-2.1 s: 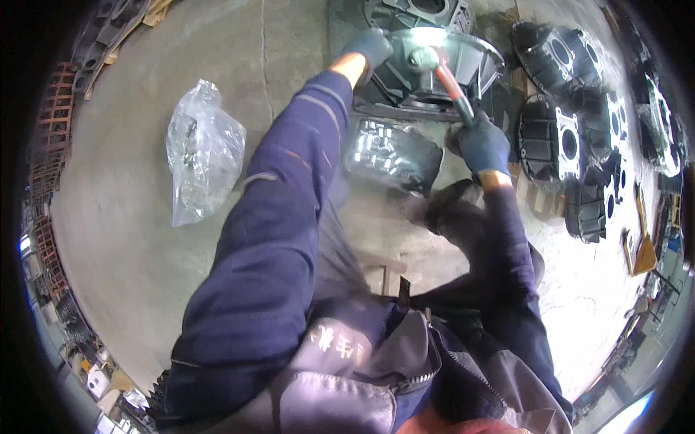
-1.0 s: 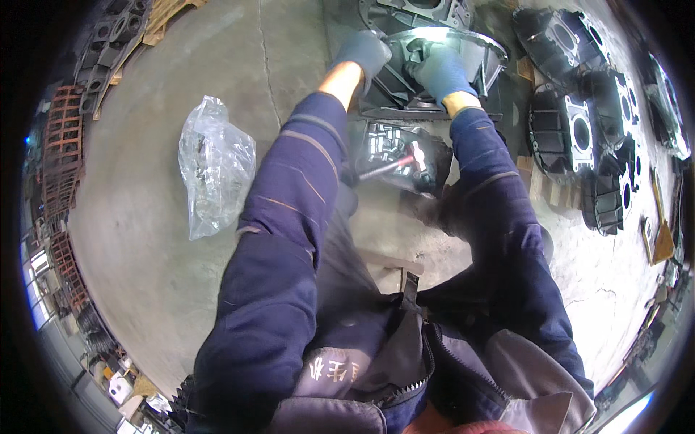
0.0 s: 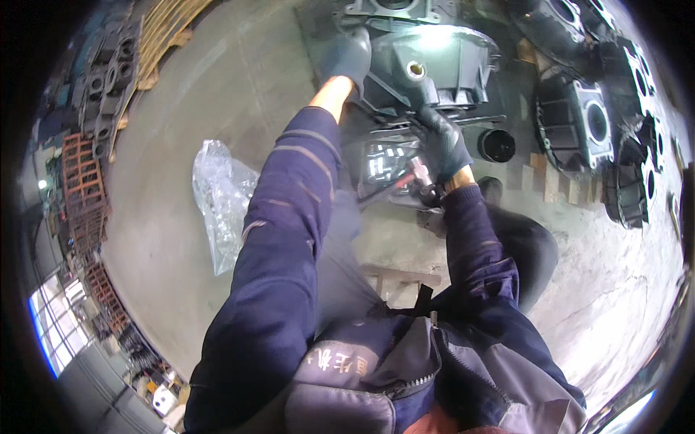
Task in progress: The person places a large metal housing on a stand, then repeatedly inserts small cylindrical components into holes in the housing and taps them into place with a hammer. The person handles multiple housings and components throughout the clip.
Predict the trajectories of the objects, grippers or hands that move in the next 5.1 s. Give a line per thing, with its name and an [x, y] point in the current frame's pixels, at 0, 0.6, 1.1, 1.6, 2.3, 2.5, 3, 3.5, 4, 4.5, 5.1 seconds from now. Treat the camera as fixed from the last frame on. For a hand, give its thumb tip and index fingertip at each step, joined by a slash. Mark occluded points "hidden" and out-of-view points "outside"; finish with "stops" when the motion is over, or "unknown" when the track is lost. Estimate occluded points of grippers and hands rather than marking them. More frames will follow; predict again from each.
large grey metal bell housing: [428, 69] [432, 73] [437, 70] [406, 108] [419, 81] [420, 79] [397, 88] stops
left hand: [362, 32]/[356, 46] [362, 28]/[353, 49] [385, 18]/[368, 43] [362, 27]/[353, 47] [360, 34]/[343, 54] [362, 32]/[348, 53] [478, 121]/[484, 106] [480, 127]/[491, 117] [480, 131]/[491, 112] [477, 132]/[488, 106] [477, 132]/[481, 109]
right hand: [425, 119]/[417, 109] [450, 101]/[436, 95] [475, 102]/[445, 92] [447, 176]/[453, 174] [431, 185]/[433, 187] [433, 187]/[437, 186] [488, 147]/[498, 125] [487, 141]/[501, 106] [493, 144]/[499, 116] stops

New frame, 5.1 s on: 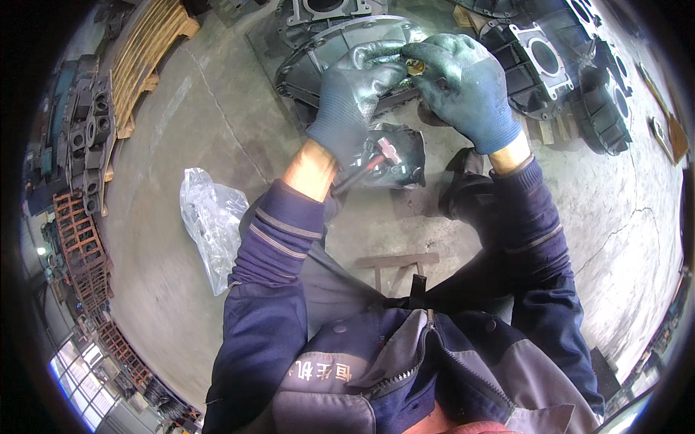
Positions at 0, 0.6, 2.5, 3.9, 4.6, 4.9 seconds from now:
large grey metal bell housing: [329, 54] [370, 61] [354, 84] [358, 60] stops
small brass-lined bushing: [415, 66] [447, 77] [454, 106] [403, 39] stops
left hand: [400, 69]/[401, 53] [375, 18]/[357, 13] [352, 33]/[345, 25] [348, 12]/[332, 25] stops
right hand: [423, 76]/[413, 47] [450, 83]/[449, 64] [453, 107]/[459, 104] [402, 45]/[417, 32] [405, 46]/[409, 33] [404, 45]/[408, 31]

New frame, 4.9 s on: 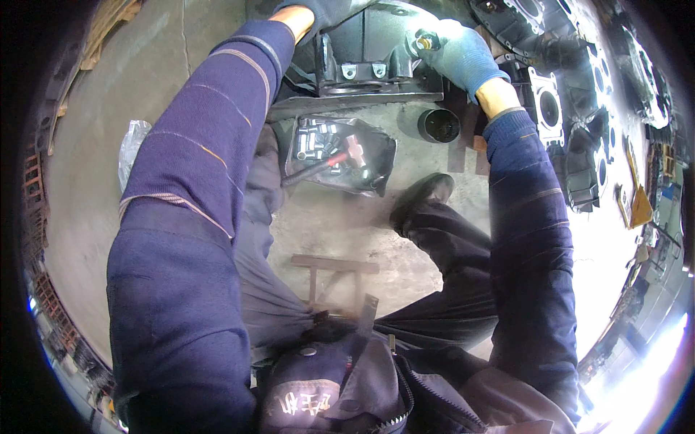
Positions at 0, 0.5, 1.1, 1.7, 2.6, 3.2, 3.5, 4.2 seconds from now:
large grey metal bell housing: [367, 46] [367, 44] [370, 45] [369, 46] [370, 45] [370, 45] [368, 45] [350, 72]
red-handled hammer: [337, 159] [337, 159] [331, 163] [336, 162] [501, 81] [502, 50] [466, 63] [371, 166]
left hand: outside outside/[342, 2] outside/[342, 4] outside/[342, 7] outside/[345, 6] outside/[345, 5] outside/[346, 3] outside
right hand: [422, 48]/[433, 35] [354, 168]/[357, 172] [307, 172]/[310, 181] [314, 163]/[311, 171] [476, 138]/[471, 140] [480, 102]/[483, 103] [463, 107]/[470, 102] [365, 192]/[361, 197]

